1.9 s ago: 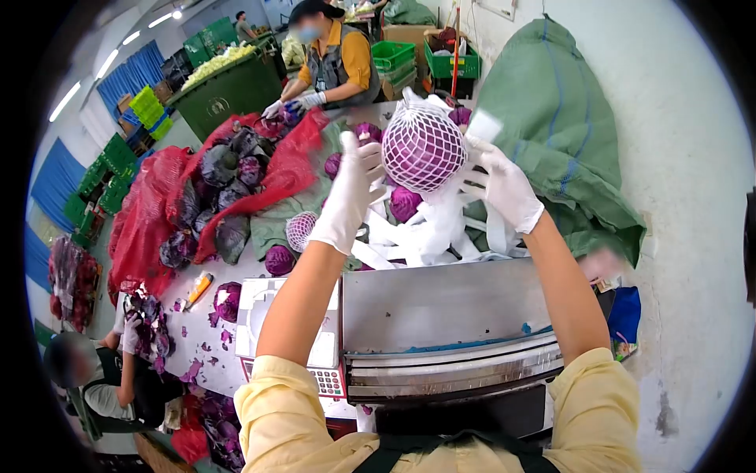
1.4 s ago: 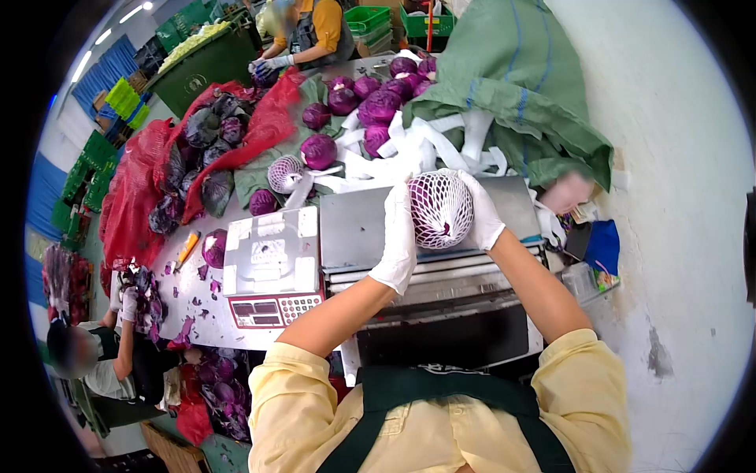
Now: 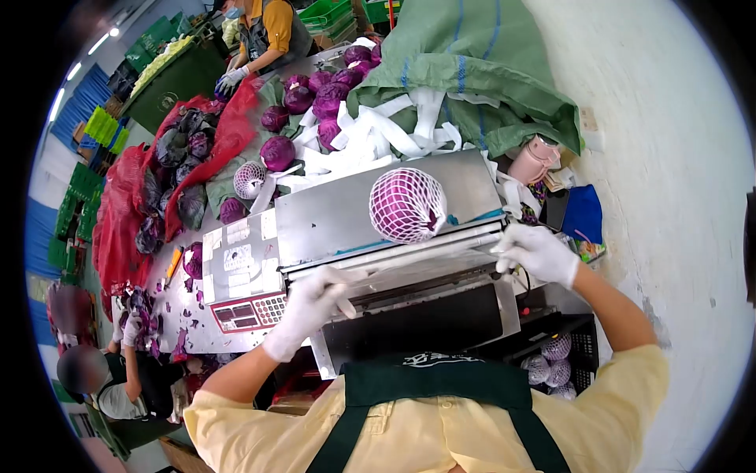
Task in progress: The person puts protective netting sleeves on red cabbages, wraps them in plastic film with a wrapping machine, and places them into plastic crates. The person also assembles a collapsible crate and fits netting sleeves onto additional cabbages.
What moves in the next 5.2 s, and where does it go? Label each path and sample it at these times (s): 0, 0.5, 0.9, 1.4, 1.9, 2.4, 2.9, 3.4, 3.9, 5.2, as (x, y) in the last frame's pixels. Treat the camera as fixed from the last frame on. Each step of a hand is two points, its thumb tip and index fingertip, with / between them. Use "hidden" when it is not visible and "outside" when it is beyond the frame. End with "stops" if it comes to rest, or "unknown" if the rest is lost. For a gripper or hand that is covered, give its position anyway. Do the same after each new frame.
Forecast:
large red cabbage in white netting: (408, 206) (401, 190) (423, 329) (429, 336) (453, 366) (504, 406) (573, 390) (544, 392) (537, 391) (547, 388)
sheet of clear plastic film: (419, 263) (402, 195) (410, 305) (423, 330) (452, 367) (482, 401) (551, 387) (536, 391) (530, 391) (537, 387)
left hand: (345, 278)/(346, 279) (394, 223)/(380, 166) (396, 291)/(428, 321) (355, 346)/(363, 350) (417, 368)/(424, 371) (512, 347)/(510, 346) (578, 336)/(576, 328) (521, 344)/(516, 345) (519, 358)/(516, 359) (555, 390)/(556, 382)
right hand: (504, 248)/(502, 249) (426, 219)/(418, 169) (455, 312)/(440, 313) (487, 339)/(483, 343) (472, 355)/(471, 356) (467, 355)/(458, 357) (570, 376)/(565, 369) (551, 399)/(548, 387) (548, 401)/(535, 394) (534, 382)/(534, 376)

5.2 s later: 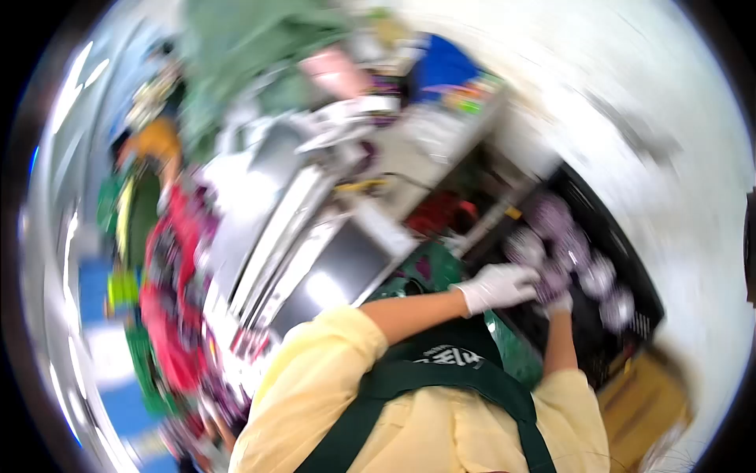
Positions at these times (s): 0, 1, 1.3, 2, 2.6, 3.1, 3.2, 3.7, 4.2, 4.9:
large red cabbage in white netting: (550, 281) hidden hidden hidden (159, 366) stops
small red cabbage in white netting: hidden (200, 258) (197, 260) (213, 239) (218, 239) (218, 239) (218, 239) (214, 235) (293, 301) (365, 320)
sheet of clear plastic film: hidden hidden hidden hidden (249, 278) (240, 266) (216, 275) (215, 237) (288, 291) (369, 323)
left hand: (529, 291)/(532, 278) (196, 262)/(203, 261) (189, 260)/(200, 259) (198, 236)/(204, 227) (216, 309)/(206, 295) (224, 295)/(226, 288) (201, 304)/(202, 298) (212, 250)/(207, 226) (273, 312)/(291, 298) (323, 352)/(329, 356)
right hand: (539, 277)/(539, 269) (180, 255)/(185, 252) (190, 256)/(196, 250) (194, 219)/(196, 227) (264, 198)/(238, 200) (270, 214)/(269, 214) (238, 210)/(239, 213) (234, 231)/(218, 212) (312, 291)/(316, 287) (402, 277)/(402, 274)

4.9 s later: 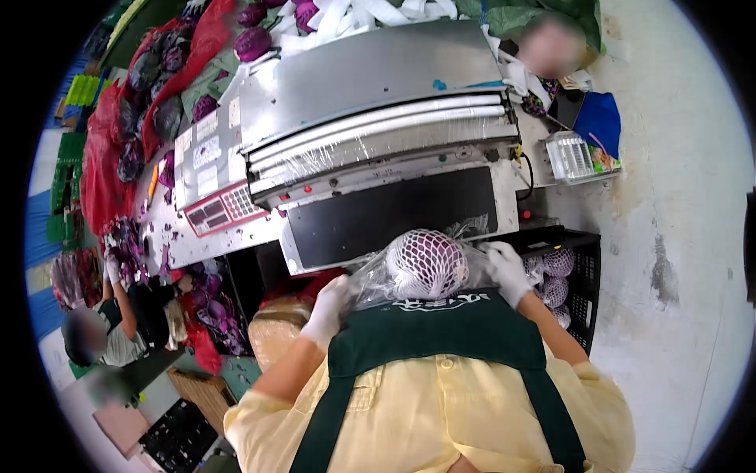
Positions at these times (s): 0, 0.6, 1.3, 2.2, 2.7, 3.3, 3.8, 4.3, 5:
small red cabbage in white netting: (426, 265) (422, 322) (370, 325) (525, 336) (513, 284) (513, 284) hidden hidden hidden
red cabbage with pale stem: (168, 169) (168, 169) (168, 169) (168, 169) (168, 169) (144, 168) (180, 157) (186, 146) (187, 155)
white foam netting sleeve: hidden hidden hidden hidden hidden hidden (303, 7) outside (288, 224)
sheet of clear plastic film: (423, 268) (423, 317) (375, 334) (523, 333) hidden hidden hidden hidden hidden
left hand: (348, 273)/(355, 281) (407, 282)/(431, 279) (369, 277)/(396, 287) (393, 267)/(405, 254) (173, 178)/(147, 187) (133, 171)/(132, 167) (180, 162)/(155, 148) (192, 154)/(157, 131) (216, 173)/(207, 171)
right hand: (485, 247)/(480, 242) (411, 259)/(408, 231) (411, 303)/(393, 284) (542, 330)/(539, 324) (572, 246)/(575, 242) (473, 98)/(478, 87) (297, 28)/(299, 29) outside (219, 182)/(216, 167)

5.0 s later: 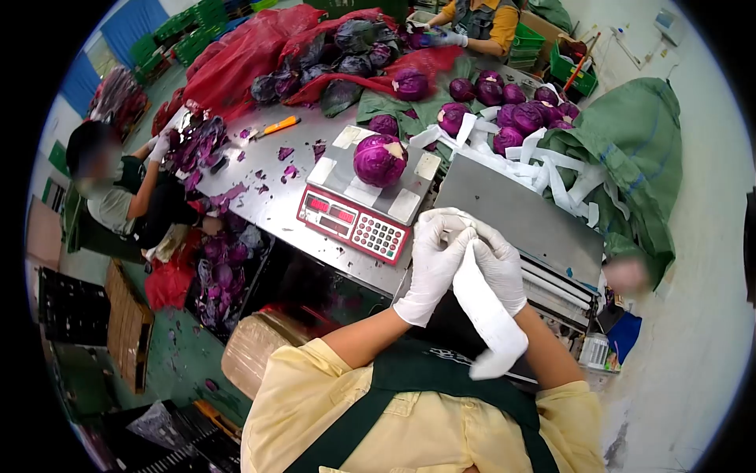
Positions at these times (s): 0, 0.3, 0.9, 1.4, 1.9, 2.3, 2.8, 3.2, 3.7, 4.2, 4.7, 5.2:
red cabbage with pale stem: (380, 160) (380, 160) (380, 160) (385, 177) (394, 285) (501, 342) (553, 231) (546, 233) (550, 233) (550, 233) (534, 323) (522, 346)
white foam netting sleeve: (484, 307) (485, 289) (422, 240) (386, 169) (400, 289) (501, 337) (554, 232) (546, 233) (550, 234) (550, 234) (534, 323) (522, 346)
sheet of clear plastic film: hidden hidden hidden hidden hidden hidden hidden (522, 278) (532, 284) (575, 229) (539, 313) (527, 342)
left hand: (471, 232)/(463, 222) (436, 249)/(433, 247) (393, 232)/(399, 232) (359, 161)/(355, 161) (361, 216)/(401, 234) (471, 288)/(488, 289) (551, 195)/(548, 202) (547, 207)/(528, 217) (477, 251)/(498, 255) (540, 244)/(555, 171) (546, 282)/(533, 320) (476, 331)/(473, 339)
right hand: (474, 242)/(464, 224) (453, 254)/(444, 249) (442, 178)/(435, 177) (411, 154)/(401, 155) (436, 291)/(406, 302) (520, 355)/(530, 321) (592, 207)/(574, 208) (570, 206)/(553, 209) (576, 304)/(573, 293) (618, 234)/(618, 226) (563, 341)/(546, 326) (545, 379)/(564, 354)

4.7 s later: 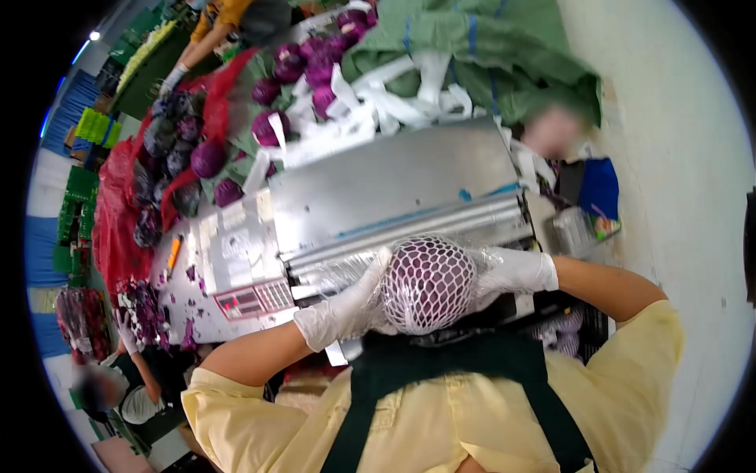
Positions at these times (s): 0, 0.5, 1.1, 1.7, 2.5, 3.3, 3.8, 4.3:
red cabbage with pale stem: (428, 284) (445, 301) (458, 333) (448, 408) (397, 410) (539, 389) hidden hidden
white foam netting sleeve: (428, 284) (444, 301) (458, 333) (448, 408) (397, 410) (539, 389) hidden hidden
sheet of clear plastic film: (419, 276) (442, 298) (459, 335) (450, 411) (398, 411) (541, 390) hidden hidden
left hand: (391, 247)/(427, 277) (371, 331)/(380, 335) (426, 333)/(432, 334) (449, 346)/(444, 354) (387, 393)/(416, 403) (508, 364)/(504, 361) (380, 345)/(389, 331) (230, 132)/(220, 127)
right hand: (467, 294)/(443, 280) (495, 321)/(505, 276) (488, 314)/(485, 306) (461, 351)/(465, 338) (409, 373)/(403, 359) (554, 398)/(549, 386) (567, 305)/(571, 292) (540, 271)/(532, 266)

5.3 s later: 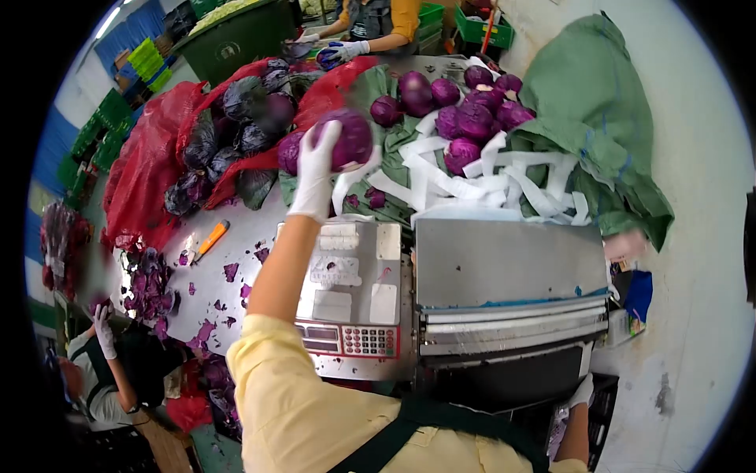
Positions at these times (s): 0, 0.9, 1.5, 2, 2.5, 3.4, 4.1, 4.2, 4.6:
round red cabbage: (343, 140) (312, 280) (309, 291) (308, 298) (308, 298) (308, 298) (354, 412) (396, 441) (511, 445)
white foam netting sleeve: (347, 182) (345, 205) (381, 309) (435, 443) outside (282, 316) (350, 447) (389, 471) (512, 471)
left hand: (333, 124)/(327, 120) (306, 277)/(285, 263) (296, 294)/(273, 285) (382, 391)/(382, 379) (388, 449)/(377, 450) (259, 314)/(262, 312) (314, 371)/(339, 369) (351, 401)/(373, 398) (487, 413)/(494, 411)
right hand: (589, 371)/(580, 368) (355, 194)/(350, 190) (386, 285)/(391, 272) (406, 406)/(416, 401) (394, 426)/(375, 413) (315, 270)/(332, 279) (374, 392)/(359, 393) (409, 417)/(389, 410) (529, 408)/(495, 424)

